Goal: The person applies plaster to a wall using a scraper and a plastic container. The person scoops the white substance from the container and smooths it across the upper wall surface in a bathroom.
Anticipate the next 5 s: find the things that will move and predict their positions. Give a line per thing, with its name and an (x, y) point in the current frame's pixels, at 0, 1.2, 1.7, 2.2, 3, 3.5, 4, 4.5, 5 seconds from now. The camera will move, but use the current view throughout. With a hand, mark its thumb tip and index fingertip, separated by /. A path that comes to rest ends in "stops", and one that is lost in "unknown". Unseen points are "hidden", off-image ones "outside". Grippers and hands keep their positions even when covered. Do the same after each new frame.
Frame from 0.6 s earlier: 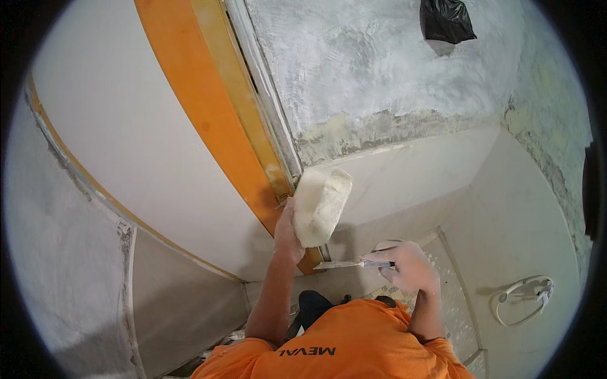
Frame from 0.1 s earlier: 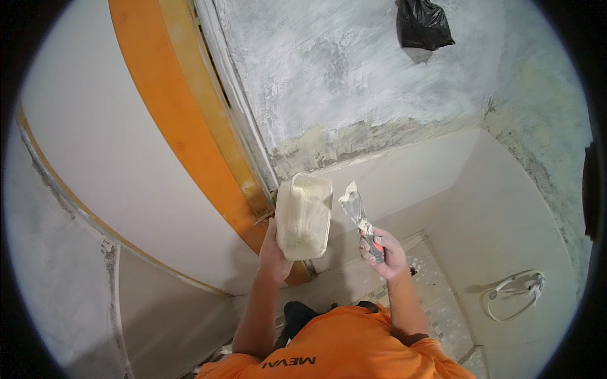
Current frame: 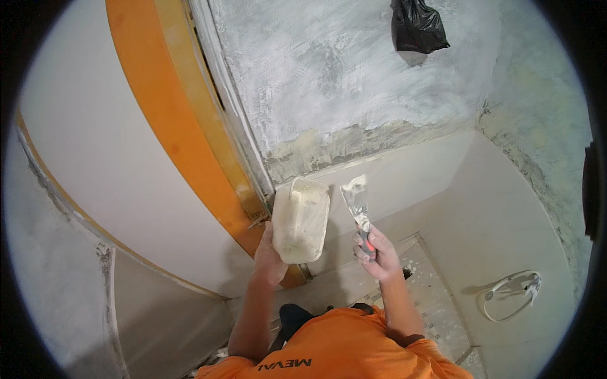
white plastic plaster container: (302, 221) (267, 224) (263, 224) (266, 222) (264, 224) (261, 221) (270, 225) stops
metal scraper with gray and red handle: (361, 219) (380, 161) (349, 147) (393, 126) (354, 154) (343, 144) (369, 150) (338, 164) (341, 158)
left hand: (269, 225)/(286, 218) (237, 224)/(254, 215) (234, 222)/(249, 215) (236, 223)/(256, 214) (234, 225)/(251, 216) (230, 223)/(247, 215) (238, 225)/(257, 216) stops
right hand: (373, 233)/(361, 229) (384, 165)/(386, 160) (361, 143)/(362, 140) (404, 127)/(405, 124) (364, 157)/(366, 154) (352, 140)/(352, 137) (381, 150)/(380, 144) (350, 162)/(349, 157) (354, 152)/(352, 148)

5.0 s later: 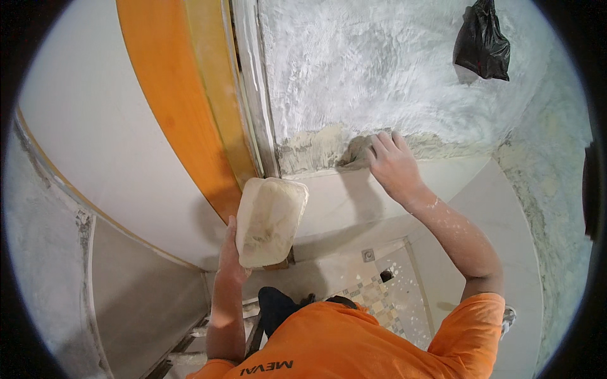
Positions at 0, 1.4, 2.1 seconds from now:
white plastic plaster container: (270, 221) (263, 225) (247, 227)
metal scraper with gray and red handle: (363, 161) (347, 166) (330, 166)
left hand: (231, 217)/(256, 210) (224, 221)/(250, 214) (218, 226)/(234, 214)
right hand: (379, 157)/(378, 152) (362, 156)/(364, 152) (346, 166)/(347, 161)

